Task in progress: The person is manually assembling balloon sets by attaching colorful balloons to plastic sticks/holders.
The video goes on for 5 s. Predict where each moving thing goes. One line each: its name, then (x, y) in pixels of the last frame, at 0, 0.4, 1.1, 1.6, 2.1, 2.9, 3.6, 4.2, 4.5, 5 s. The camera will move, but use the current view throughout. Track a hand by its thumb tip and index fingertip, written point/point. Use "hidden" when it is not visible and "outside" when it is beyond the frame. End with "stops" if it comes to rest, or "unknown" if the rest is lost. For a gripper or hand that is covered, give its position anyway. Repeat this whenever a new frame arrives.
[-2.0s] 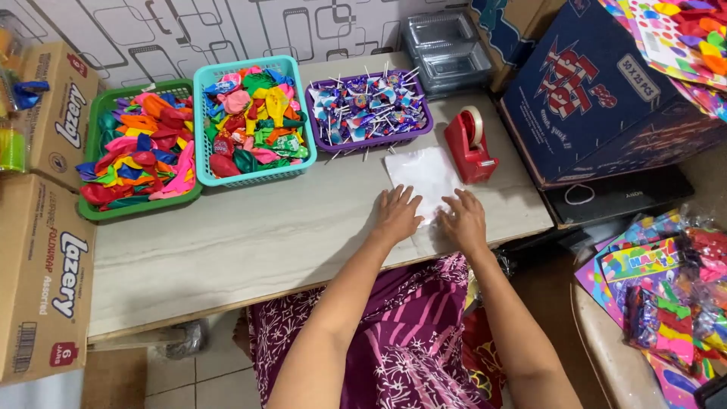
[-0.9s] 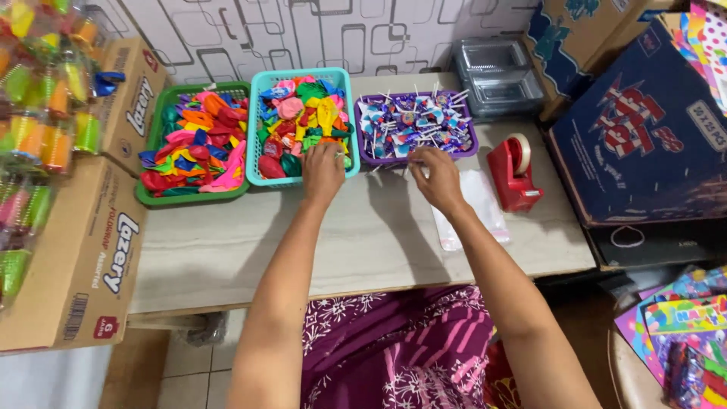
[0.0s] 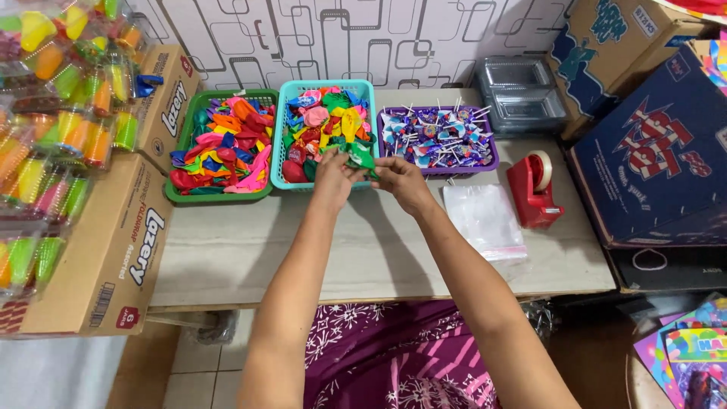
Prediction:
dark green printed balloon: (360, 158) (405, 210) (388, 223) (381, 233) (377, 248) (374, 247) (384, 249) (383, 252) (383, 252) (389, 235)
purple-wrapped lollipop: hidden hidden hidden (427, 161) (412, 220) (427, 219) (411, 229) (405, 233) stops
left hand: (344, 152)/(344, 146) (378, 213)/(375, 189) (390, 207)/(389, 200) (384, 212)/(387, 212) (383, 222)/(388, 223) (384, 231)/(388, 229) (397, 236)/(398, 234) (398, 237)/(399, 231) (398, 239)/(399, 233) (392, 238)/(389, 237)
right hand: (376, 170)/(376, 161) (401, 203)/(400, 196) (425, 159)/(416, 146) (423, 158)/(412, 155) (415, 225)/(426, 216) (436, 219)/(442, 206) (415, 230)/(422, 217) (405, 234)/(410, 228) stops

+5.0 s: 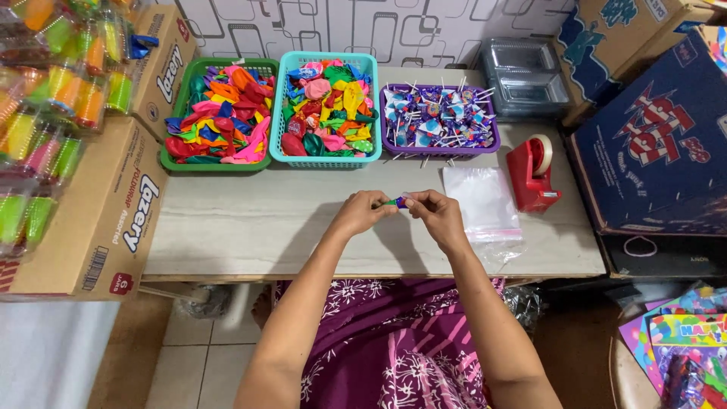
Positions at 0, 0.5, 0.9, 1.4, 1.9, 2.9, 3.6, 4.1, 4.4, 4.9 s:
dark green printed balloon: (390, 203) (381, 206) (378, 210) (370, 198) (359, 185) (358, 164) stops
purple-wrapped lollipop: (402, 202) (396, 201) (404, 196) (408, 195) (393, 189) (381, 190) stops
light green printed balloon: (361, 145) (361, 145) (361, 145) (361, 145) (361, 145) (361, 145) (361, 145) (361, 145) (361, 137) (354, 121)
purple-wrapped lollipop: hidden hidden hidden hidden hidden hidden (434, 111) (410, 128) (414, 128) (419, 138)
left hand: (392, 208)/(389, 208) (397, 207)/(392, 214) (390, 203)/(389, 202) (360, 200)/(363, 192) (352, 188)/(353, 181) (375, 133)/(382, 126) (366, 141)/(374, 134) (348, 135)/(355, 127) (354, 137)/(361, 130) (343, 116)/(349, 112)
right hand: (406, 203)/(408, 200) (397, 204)/(399, 201) (401, 197)/(403, 192) (402, 196)/(405, 186) (385, 190)/(391, 185) (437, 127)/(435, 120) (432, 113)/(432, 104) (405, 135)/(408, 116) (409, 130)/(411, 127) (414, 134)/(417, 130)

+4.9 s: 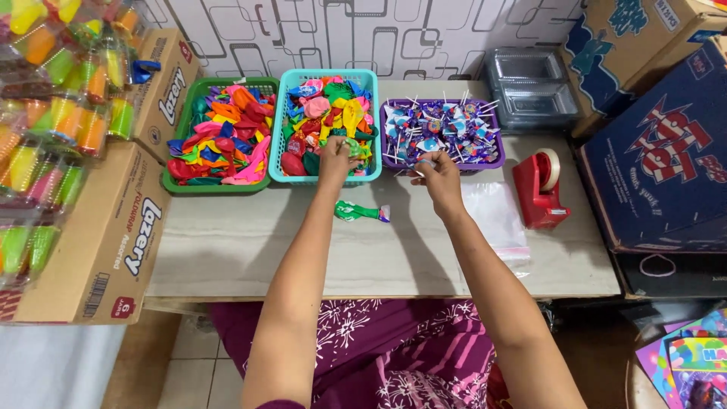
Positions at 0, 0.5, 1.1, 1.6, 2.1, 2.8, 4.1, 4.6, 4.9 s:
light green printed balloon: (356, 149) (374, 179) (374, 232) (372, 228) (372, 233) (381, 240) (373, 241) stops
purple-wrapped lollipop: (423, 167) (410, 193) (398, 216) (416, 197) (419, 206) (417, 219) (395, 228) stops
left hand: (344, 144)/(351, 140) (361, 174)/(362, 172) (381, 218)/(380, 215) (377, 210)/(377, 208) (381, 220)/(382, 217) (388, 229)/(388, 225) (387, 233)/(385, 224) stops
right hand: (417, 163)/(420, 158) (402, 177)/(397, 174) (383, 207)/(384, 203) (416, 203)/(414, 186) (418, 210)/(416, 193) (413, 226)/(417, 207) (395, 227)/(397, 223) (390, 231)/(392, 225) (397, 225)/(397, 221)

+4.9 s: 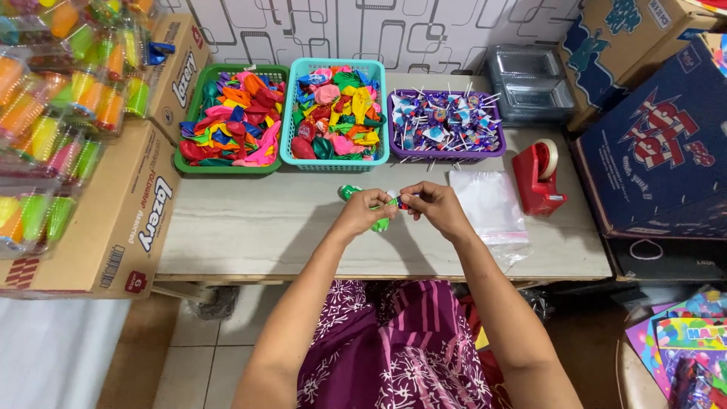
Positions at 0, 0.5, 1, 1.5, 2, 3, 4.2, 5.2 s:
light green printed balloon: (382, 219) (391, 204) (385, 211) (386, 201) (389, 200) (390, 199) (399, 189) (392, 188)
purple-wrapped lollipop: (404, 203) (409, 200) (403, 197) (403, 190) (411, 184) (414, 185) (411, 189) (408, 185)
left hand: (398, 210)/(391, 205) (397, 213)/(396, 206) (398, 202)/(398, 208) (397, 197)/(395, 195) (400, 192)/(396, 194) (396, 194)/(397, 202) (405, 195)/(402, 183) (393, 193)/(392, 187)
right hand: (403, 199)/(403, 195) (410, 198)/(408, 191) (405, 196)/(406, 190) (407, 187)/(407, 183) (417, 182)/(415, 177) (409, 197)/(407, 180) (414, 185)/(414, 181) (409, 184)/(411, 178)

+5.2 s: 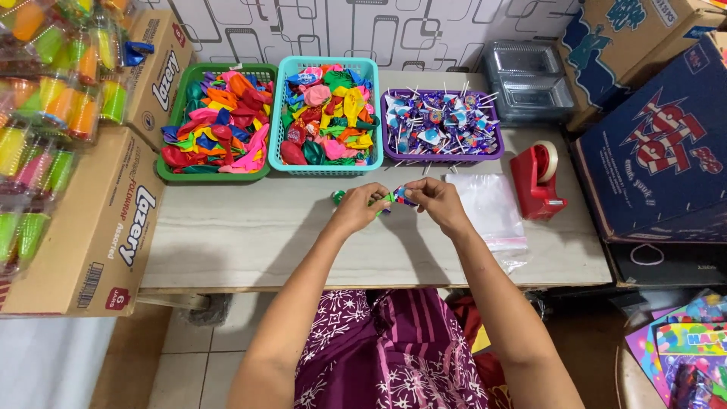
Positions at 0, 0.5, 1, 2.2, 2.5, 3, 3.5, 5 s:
light green printed balloon: (386, 199) (379, 193) (376, 182) (388, 183) (392, 185) (399, 184) (404, 176) (406, 197)
purple-wrapped lollipop: (403, 195) (403, 195) (394, 208) (400, 219) (399, 222) (401, 220) (405, 217) (393, 226)
left hand: (388, 204)/(387, 198) (387, 199)/(388, 190) (386, 185)/(380, 187) (393, 205)/(390, 201) (395, 206)/(392, 205) (392, 212)/(391, 217) (407, 211)/(403, 198) (391, 215)/(388, 212)
right hand: (404, 195)/(406, 188) (401, 201)/(404, 190) (407, 213)/(398, 199) (404, 214)/(404, 207) (401, 218)/(401, 205) (409, 214)/(406, 207) (412, 203)/(410, 201) (408, 213)/(407, 213)

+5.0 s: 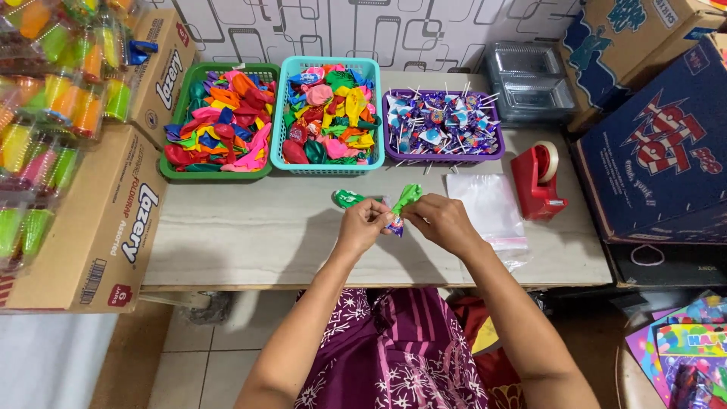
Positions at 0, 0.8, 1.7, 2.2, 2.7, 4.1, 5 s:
light green printed balloon: (408, 197) (412, 189) (399, 188) (393, 180) stops
purple-wrapped lollipop: hidden hidden hidden hidden (403, 135) (403, 159) (399, 171)
left hand: (392, 215)/(389, 211) (387, 209)/(387, 206) (366, 204)/(371, 195) (370, 209)/(376, 197) (347, 147)/(358, 141) (344, 140)/(350, 135) (360, 130)/(357, 124)
right hand: (409, 211)/(408, 212) (405, 216)/(409, 219) (405, 215)/(407, 214) (418, 165)/(420, 163) (401, 141)/(403, 136) (404, 161)/(410, 159) (403, 177)/(404, 167)

